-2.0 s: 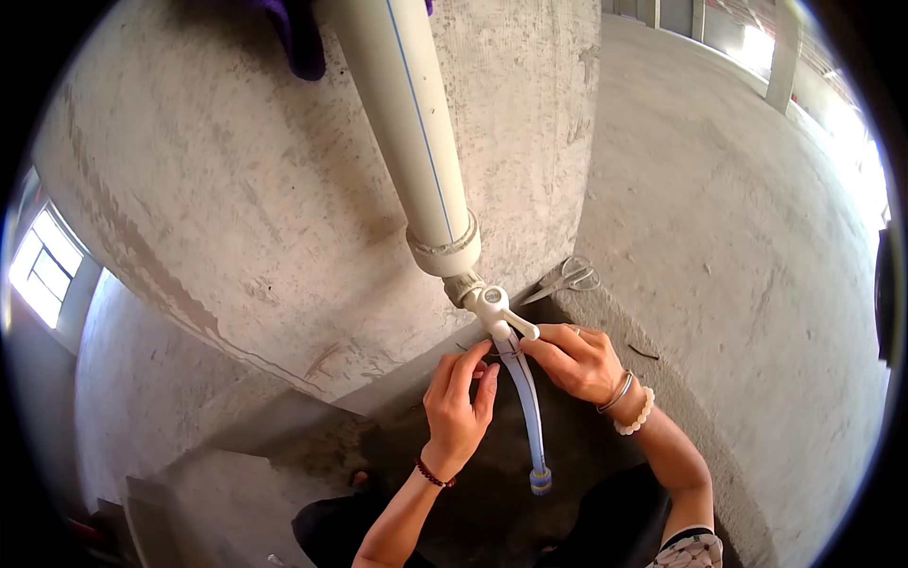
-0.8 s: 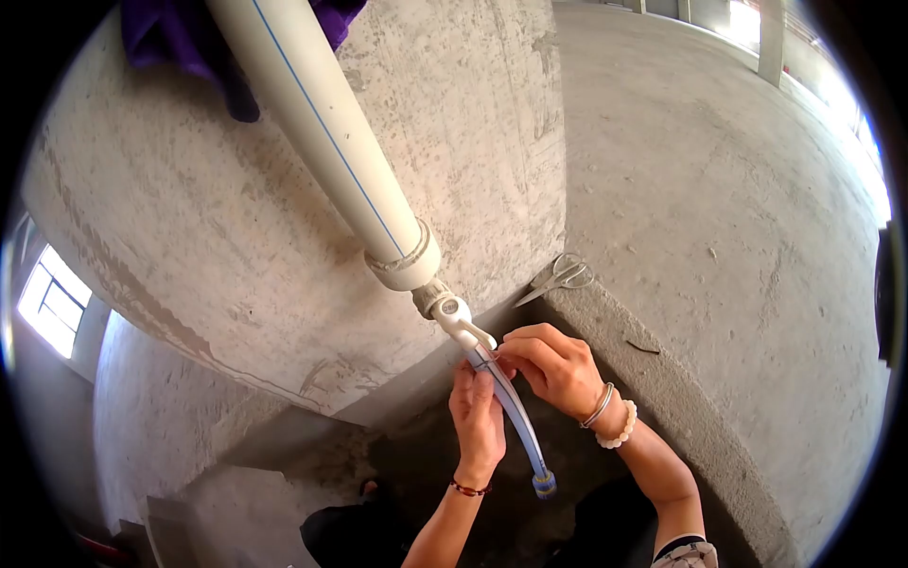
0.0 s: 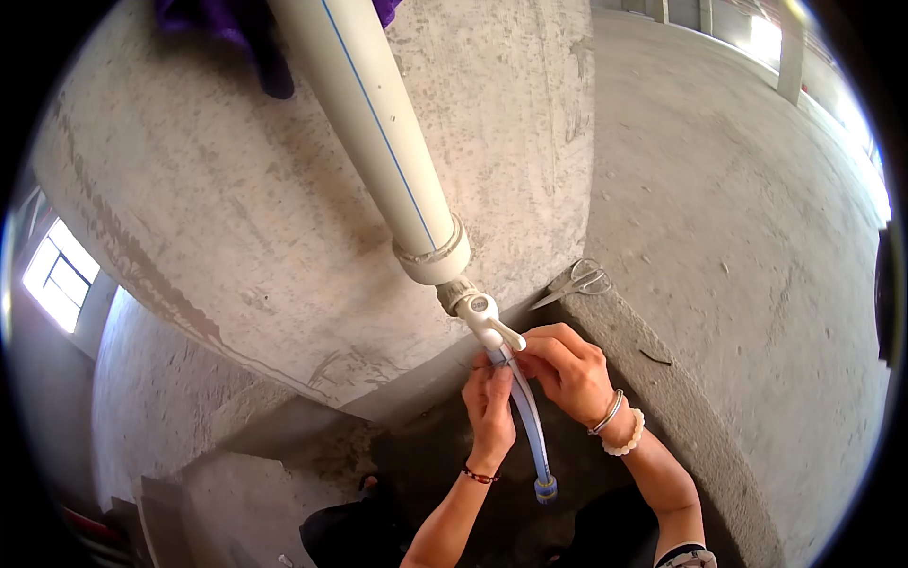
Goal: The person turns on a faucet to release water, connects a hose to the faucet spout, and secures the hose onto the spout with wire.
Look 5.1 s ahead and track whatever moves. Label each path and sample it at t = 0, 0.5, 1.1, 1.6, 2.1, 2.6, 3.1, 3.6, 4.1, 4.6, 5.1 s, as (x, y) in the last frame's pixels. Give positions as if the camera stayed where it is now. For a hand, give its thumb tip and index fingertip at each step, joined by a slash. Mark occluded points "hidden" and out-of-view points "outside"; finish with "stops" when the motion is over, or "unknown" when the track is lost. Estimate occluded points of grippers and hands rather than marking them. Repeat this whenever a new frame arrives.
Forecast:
left hand: (502, 370)/(507, 347) (469, 353)/(510, 345) (474, 354)/(508, 344) (486, 348)/(513, 349) (485, 345)/(518, 349) (512, 355)/(509, 339) (514, 355)/(511, 345) (514, 363)/(492, 368) (520, 360)/(492, 362) (525, 389)/(495, 318) (519, 389)/(508, 342)
right hand: (526, 359)/(524, 349) (534, 352)/(527, 345) (540, 357)/(534, 351) (528, 357)/(528, 340) (530, 354)/(498, 337) (530, 357)/(508, 339) (532, 349)/(523, 355) (537, 324)/(514, 345) (519, 318)/(507, 351) (504, 326)/(508, 357) (524, 342)/(520, 364)

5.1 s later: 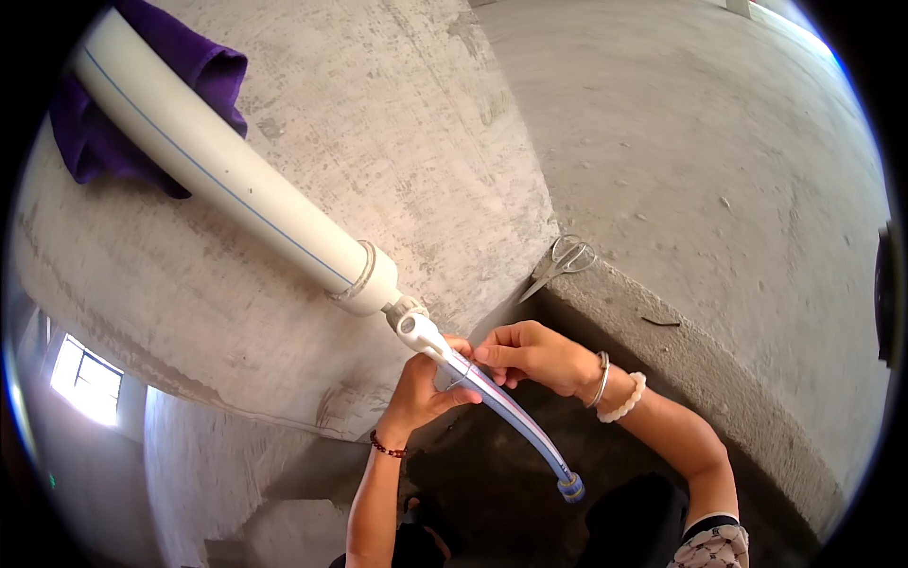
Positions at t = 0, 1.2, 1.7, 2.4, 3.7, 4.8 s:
left hand: (484, 398)/(470, 350) (439, 378)/(441, 374) (443, 394)/(454, 396) (427, 361)/(447, 383) (434, 366)/(444, 377) (433, 374)/(422, 386)
right hand: (476, 349)/(482, 371) (462, 348)/(453, 345) (470, 372)/(480, 357) (470, 367)/(477, 358) (439, 397)/(452, 411) (454, 387)/(434, 408)

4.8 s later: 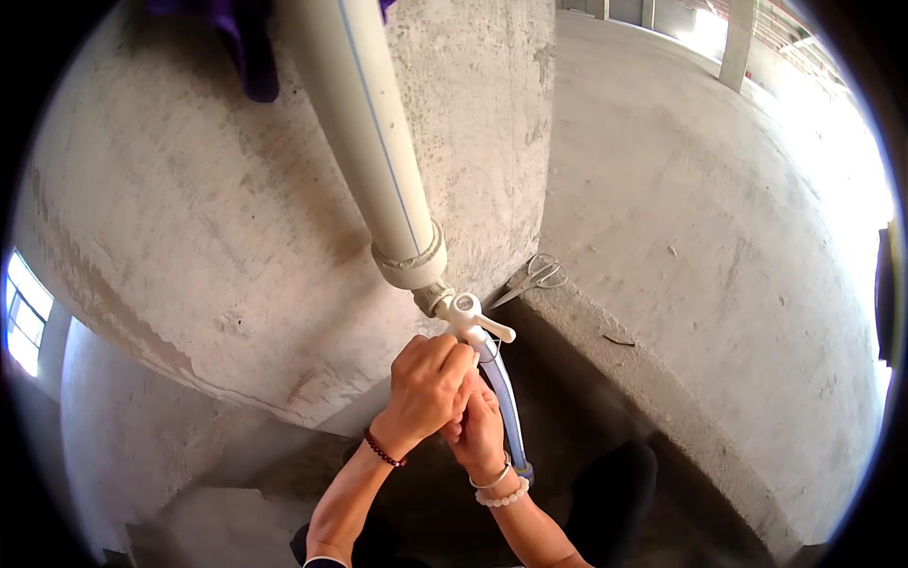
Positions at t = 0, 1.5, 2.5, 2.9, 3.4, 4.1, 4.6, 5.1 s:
left hand: (474, 357)/(462, 368) (477, 358)/(474, 382) (487, 373)/(472, 363) (482, 379)/(474, 371) (478, 371)/(477, 373) (475, 385)/(472, 381) (482, 394)/(493, 350) (467, 385)/(481, 360)
right hand: (477, 373)/(456, 392) (505, 332)/(498, 335) (508, 350)/(490, 336) (505, 345)/(491, 342) (509, 347)/(497, 349) (488, 380)/(492, 361) (467, 370)/(502, 332) (482, 359)/(494, 321)

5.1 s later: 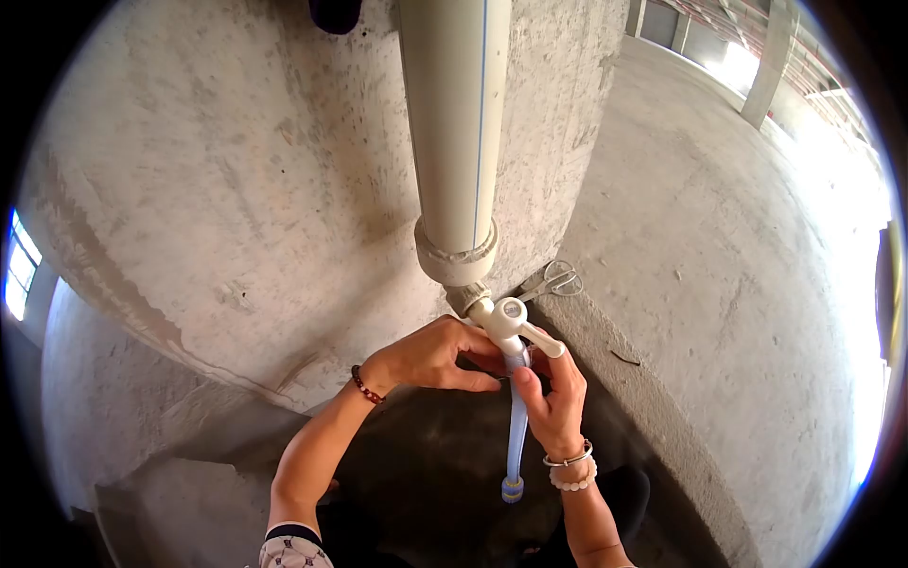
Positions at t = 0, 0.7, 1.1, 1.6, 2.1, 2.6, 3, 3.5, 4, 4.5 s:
thin metal wire: (518, 368) (517, 374) (515, 375) (517, 374) (518, 373) (525, 361) (523, 368) (517, 366) (527, 365) (537, 366)
left hand: (494, 392)/(510, 366) (473, 380)/(505, 338) (491, 354)/(524, 346) (482, 346)/(513, 346) (520, 382)/(495, 359) (531, 373)/(501, 351) (523, 377)/(508, 352) (524, 373)/(513, 340) (525, 380)/(520, 346) (522, 365)/(519, 339)
right hand: (513, 366)/(529, 328) (534, 366)/(511, 342) (530, 368)/(515, 341) (559, 366)/(497, 361) (541, 364)/(532, 329) (544, 361)/(535, 343) (547, 366)/(544, 358) (578, 371)/(586, 342) (666, 369)/(670, 354) (565, 376)/(566, 348)

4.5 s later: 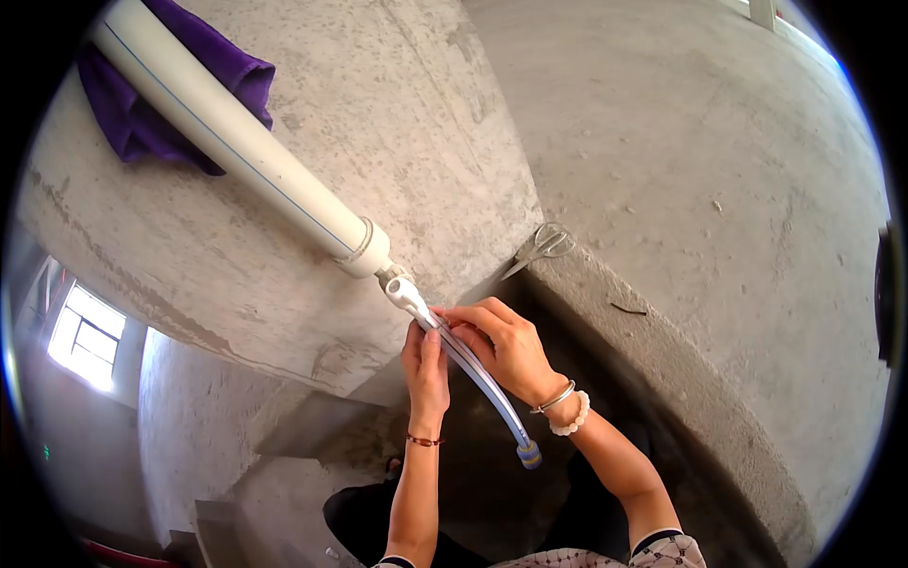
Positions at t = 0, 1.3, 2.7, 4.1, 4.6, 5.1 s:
bent rusty nail: (629, 310) (625, 309) (437, 308) (459, 326) (460, 319) (468, 323)
right hand: (460, 334)/(449, 309) (632, 317)/(629, 311) (434, 297)/(431, 301) (436, 298)/(433, 300) (451, 316)/(430, 302) (457, 318)/(443, 305)

